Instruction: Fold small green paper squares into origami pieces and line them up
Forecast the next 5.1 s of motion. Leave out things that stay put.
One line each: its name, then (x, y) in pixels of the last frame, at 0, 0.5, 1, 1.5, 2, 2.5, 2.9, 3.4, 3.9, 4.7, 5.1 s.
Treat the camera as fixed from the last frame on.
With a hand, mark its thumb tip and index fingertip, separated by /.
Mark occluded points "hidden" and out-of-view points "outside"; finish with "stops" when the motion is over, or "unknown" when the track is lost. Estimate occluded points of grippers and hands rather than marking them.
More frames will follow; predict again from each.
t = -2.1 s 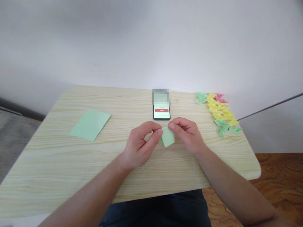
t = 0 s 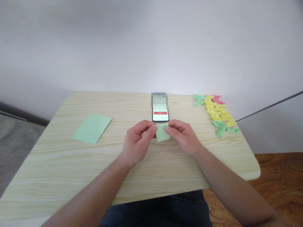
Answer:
folded light green origami paper: (162, 132) (158, 134) (160, 130) (160, 136) (165, 144) (167, 156) (167, 155) stops
left hand: (156, 127)/(157, 132) (154, 126)/(156, 131) (154, 127)/(156, 126) (156, 128)/(158, 127) (162, 148)/(168, 141) (159, 166)/(163, 167) (160, 165)/(162, 165) (160, 160)/(159, 160) (161, 159)/(157, 160) (157, 157)/(154, 155) (154, 158)/(163, 156)
right hand: (167, 130)/(163, 131) (165, 131)/(165, 133) (167, 129)/(164, 128) (165, 134)/(163, 131) (169, 145)/(173, 150) (176, 160)/(171, 154) (173, 169)/(171, 168) (170, 163)/(169, 163) (170, 163)/(170, 163) (171, 164)/(167, 163) (173, 167)/(167, 163)

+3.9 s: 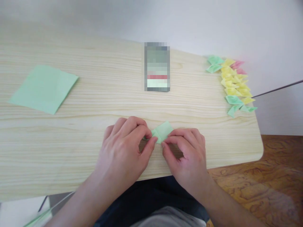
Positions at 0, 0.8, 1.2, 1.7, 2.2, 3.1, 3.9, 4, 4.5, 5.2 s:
folded light green origami paper: (162, 132) (161, 132) (162, 132) (163, 136) (161, 140) (160, 138) stops
left hand: (154, 138)/(149, 139) (149, 135)/(146, 133) (145, 137)/(158, 135) (149, 138)/(157, 134) (156, 144)/(158, 141) (154, 146)/(158, 144) (156, 147)/(157, 144) stops
right hand: (165, 143)/(166, 144) (166, 144)/(162, 143) (169, 148)/(162, 143) (173, 145)/(164, 141) (172, 154)/(165, 154) (166, 141)/(168, 142) (166, 141)/(170, 142) (166, 141)/(170, 142) (166, 141)/(170, 142) (170, 143)/(171, 143)

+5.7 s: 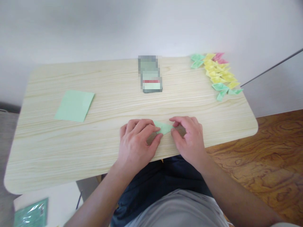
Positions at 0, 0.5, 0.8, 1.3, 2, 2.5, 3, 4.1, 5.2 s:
folded light green origami paper: (163, 128) (161, 128) (159, 127) (159, 128) (159, 122) (165, 123) (163, 117) (144, 101) (145, 91)
left hand: (159, 134)/(159, 132) (159, 135)/(158, 133) (155, 135)/(158, 133) (154, 136)/(157, 132) (155, 127)/(156, 117) (156, 128)/(162, 121) (159, 111)/(162, 108) (144, 94)/(144, 96) (146, 96)/(142, 96)
right hand: (174, 129)/(171, 121) (172, 130)/(166, 128) (164, 132)/(166, 130) (162, 134)/(167, 130) (163, 130)/(166, 123) (163, 130)/(169, 112) (165, 113)/(164, 107) (148, 106)/(147, 100) (150, 95)/(151, 93)

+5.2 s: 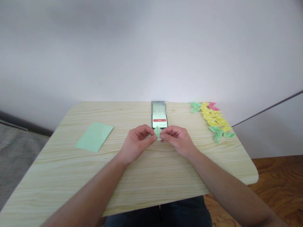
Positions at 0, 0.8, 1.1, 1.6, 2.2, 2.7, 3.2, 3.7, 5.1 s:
left hand: (158, 137)/(154, 136) (155, 135)/(155, 131) (158, 138)/(157, 133) (155, 135)/(154, 131) (158, 138)/(156, 137) (154, 135)/(153, 135) (157, 139)/(160, 135) (159, 136)/(158, 136) (155, 137)/(155, 136)
right hand: (161, 137)/(162, 134) (163, 135)/(165, 128) (162, 138)/(163, 124) (165, 133)/(164, 122) (162, 139)/(161, 125) (165, 134)/(163, 124) (165, 134)/(163, 132) (163, 137)/(164, 135) (165, 135)/(167, 133)

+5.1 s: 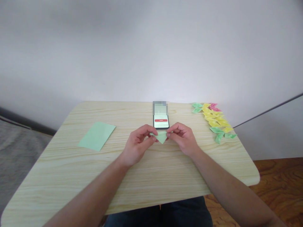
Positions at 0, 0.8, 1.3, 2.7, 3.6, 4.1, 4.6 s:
right hand: (167, 134)/(168, 133) (166, 134)/(164, 132) (165, 135)/(164, 134) (164, 136)/(163, 135) (166, 134)/(166, 135) (167, 134)/(167, 136) (163, 138)/(164, 139)

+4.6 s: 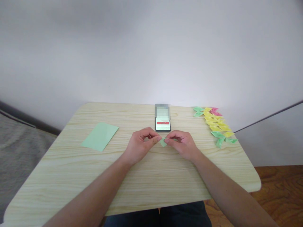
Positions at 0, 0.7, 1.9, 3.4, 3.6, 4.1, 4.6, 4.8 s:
folded light green origami paper: (163, 142) (165, 136) (165, 136) (162, 135) stops

